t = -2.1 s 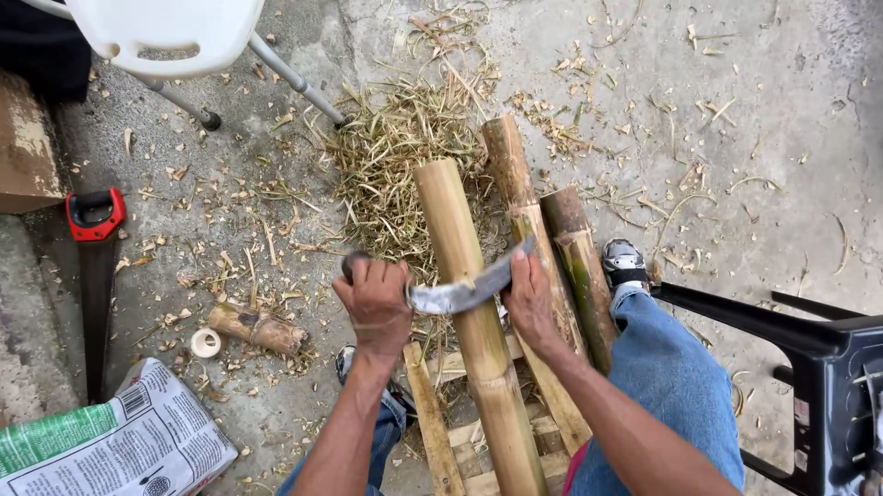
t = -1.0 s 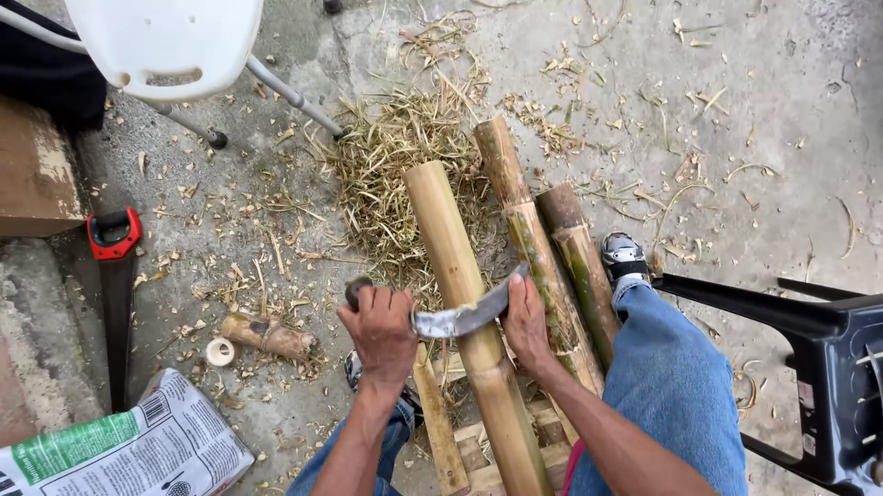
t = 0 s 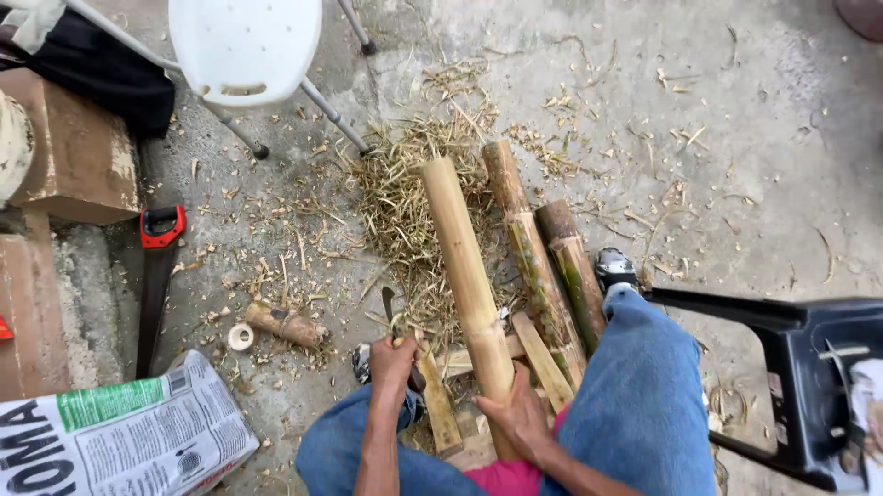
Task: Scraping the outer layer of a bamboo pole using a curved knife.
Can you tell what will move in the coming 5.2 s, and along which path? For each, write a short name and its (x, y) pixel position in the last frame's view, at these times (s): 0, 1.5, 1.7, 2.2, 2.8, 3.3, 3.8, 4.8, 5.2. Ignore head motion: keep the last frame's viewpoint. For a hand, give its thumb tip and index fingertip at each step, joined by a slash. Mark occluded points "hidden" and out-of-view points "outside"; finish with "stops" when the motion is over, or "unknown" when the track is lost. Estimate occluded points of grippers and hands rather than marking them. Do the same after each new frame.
curved knife with wooden handle: (396, 328) (462, 423) (456, 438) (450, 425) (437, 356) (443, 363) (450, 368) (449, 359) (439, 383)
long pale scraped bamboo pole: (476, 310) (486, 311) (478, 305) (484, 303) (473, 290) stops
left hand: (417, 335)/(415, 342) (482, 419)/(488, 432) (490, 449)/(489, 457) (475, 436)/(473, 432) (439, 380)/(454, 392) (457, 370)/(465, 382) (463, 372)/(467, 384) (458, 365)/(461, 378) (448, 393)/(449, 402)
right hand: (475, 394)/(519, 351) (481, 385)/(498, 359) (473, 374)/(504, 346) (477, 371)/(515, 345) (540, 305)/(537, 306) (415, 322)/(445, 334) (428, 321)/(449, 335) (430, 310)/(451, 327) (422, 331)/(447, 351)

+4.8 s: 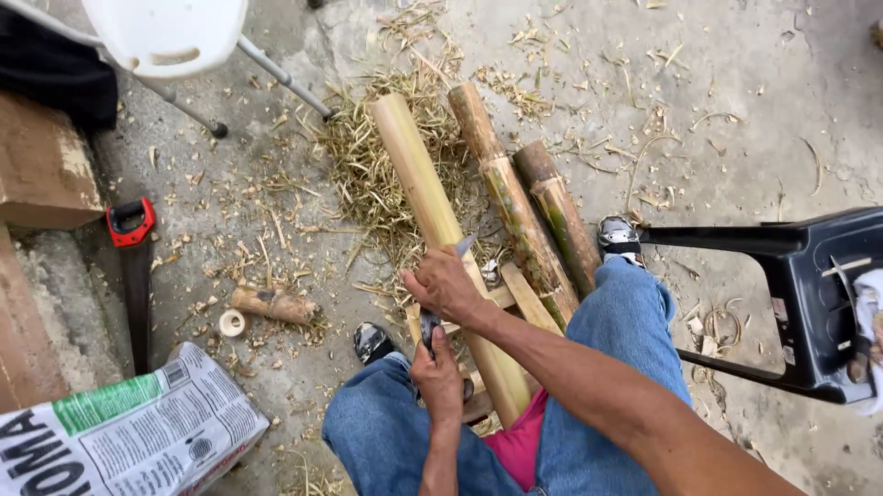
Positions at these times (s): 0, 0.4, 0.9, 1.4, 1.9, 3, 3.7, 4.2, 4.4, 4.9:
curved knife with wooden handle: (428, 325) (419, 350) (420, 357) (456, 326) (452, 326) (448, 291) (445, 308) (449, 331) (445, 300) (446, 317)
left hand: (437, 330)/(443, 344) (429, 360)/(433, 368) (434, 354)/(444, 372) (477, 334)/(441, 339) (477, 325)/(437, 319) (473, 309)/(431, 311) (470, 320)/(429, 328) (473, 331)/(436, 328) (467, 315)/(428, 322) (470, 324)/(430, 328)
right hand: (401, 277)/(427, 292) (397, 299)/(425, 318) (387, 316)/(419, 326) (502, 265)/(491, 281) (493, 275)/(492, 293) (489, 238)/(488, 259) (484, 251)/(481, 269) (488, 279)/(485, 294) (484, 244)/(483, 263) (487, 261)/(485, 277)

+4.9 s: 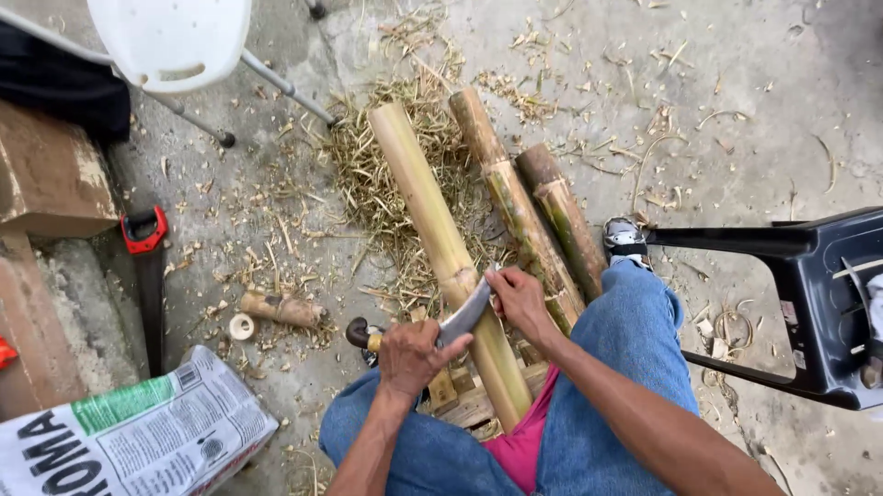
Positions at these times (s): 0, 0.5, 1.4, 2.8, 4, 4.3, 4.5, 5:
curved knife with wooden handle: (448, 331) (445, 307) (456, 325) (456, 328) (452, 327) (454, 329) (453, 314) (459, 331)
left hand: (470, 340)/(431, 343) (469, 324)/(430, 330) (478, 332)/(438, 335) (481, 333)/(443, 328) (475, 331)/(436, 332) stops
right hand: (490, 273)/(488, 288) (484, 245)/(482, 264) (498, 271)/(497, 290) (497, 274)/(493, 287) (493, 274)/(492, 289) (495, 278)/(492, 293) (495, 261)/(492, 278) (501, 278)/(498, 294)

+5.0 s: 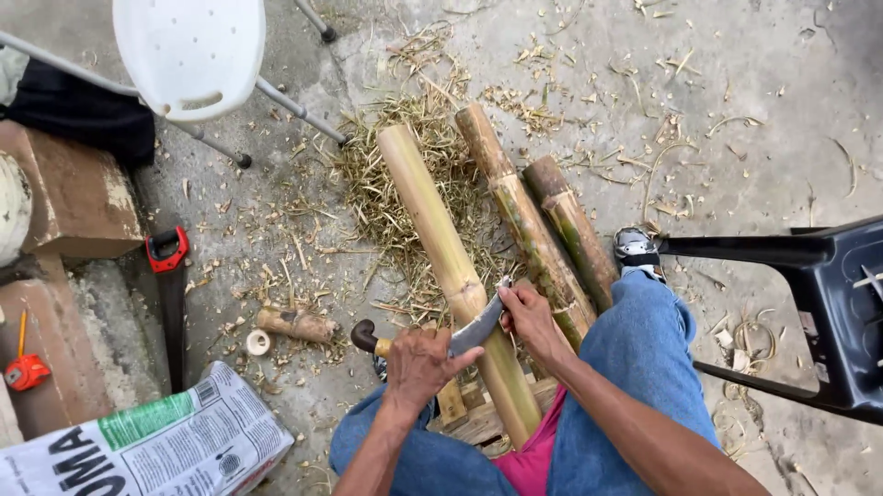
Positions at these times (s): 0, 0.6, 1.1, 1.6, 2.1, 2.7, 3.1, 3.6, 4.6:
curved knife with wooden handle: (459, 342) (453, 321) (449, 318) (454, 310) (424, 248) (342, 359) (412, 375) (426, 368) (402, 334)
left hand: (479, 350)/(439, 346) (474, 330)/(434, 329) (470, 332)/(428, 323) (475, 333)/(436, 324) (449, 255)/(411, 264) (350, 349)/(373, 345) (412, 379)/(426, 386) (436, 367)/(444, 379) (410, 335)/(407, 356)
right hand: (502, 290)/(500, 305) (495, 273)/(492, 288) (523, 264)/(513, 279) (495, 276)/(497, 289) (499, 215)/(489, 223) (445, 227)/(457, 234) (525, 297)/(518, 304) (410, 335)/(423, 333) (400, 311)/(424, 310)

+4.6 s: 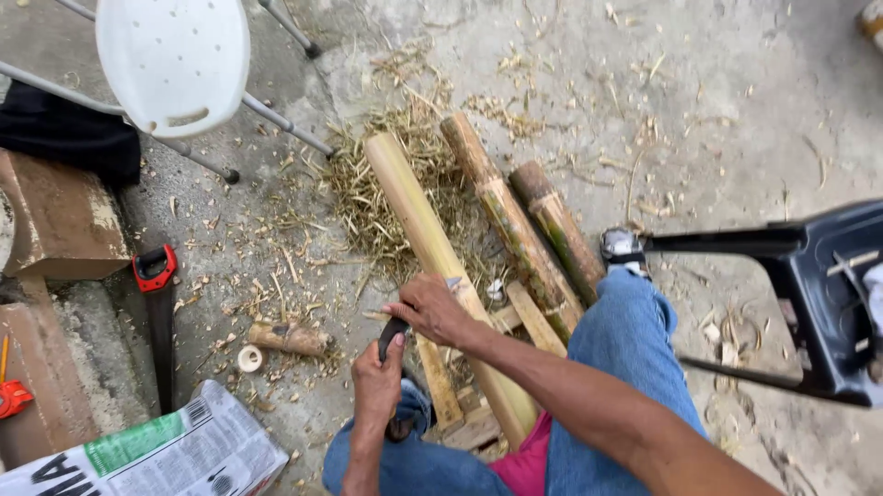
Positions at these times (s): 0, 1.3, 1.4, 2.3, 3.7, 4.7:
curved knife with wooden handle: (389, 335) (414, 365) (416, 351) (396, 381) (456, 357) (447, 337)
left hand: (398, 336)/(395, 358) (425, 365)/(436, 381) (426, 349)/(428, 369) (408, 394)/(409, 421) (475, 369)/(436, 366) (463, 350)/(426, 349)
right hand: (385, 310)/(410, 309) (389, 331)/(418, 337) (396, 315)/(422, 321) (395, 354)/(395, 328) (494, 297)/(498, 315) (481, 274)/(481, 289)

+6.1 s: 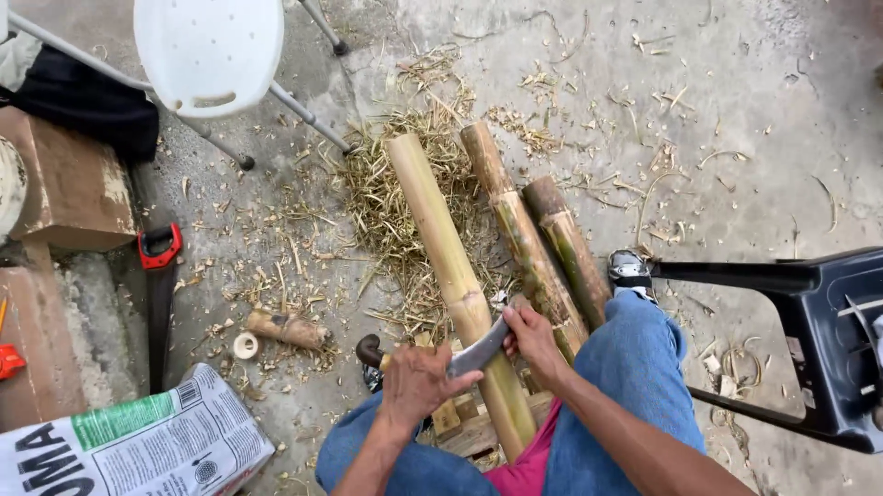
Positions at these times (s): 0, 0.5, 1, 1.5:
curved knife with wooden handle: (462, 362) (460, 327) (459, 320) (348, 273)
long pale scraped bamboo pole: (464, 293) (464, 293) (464, 293) (468, 311)
left hand: (481, 375)/(441, 365) (479, 350)/(437, 344) (475, 340)/(436, 334) (356, 273)/(359, 304)
right hand: (508, 310)/(503, 327) (502, 279)/(499, 296) (497, 278)/(499, 296) (461, 331)/(499, 292)

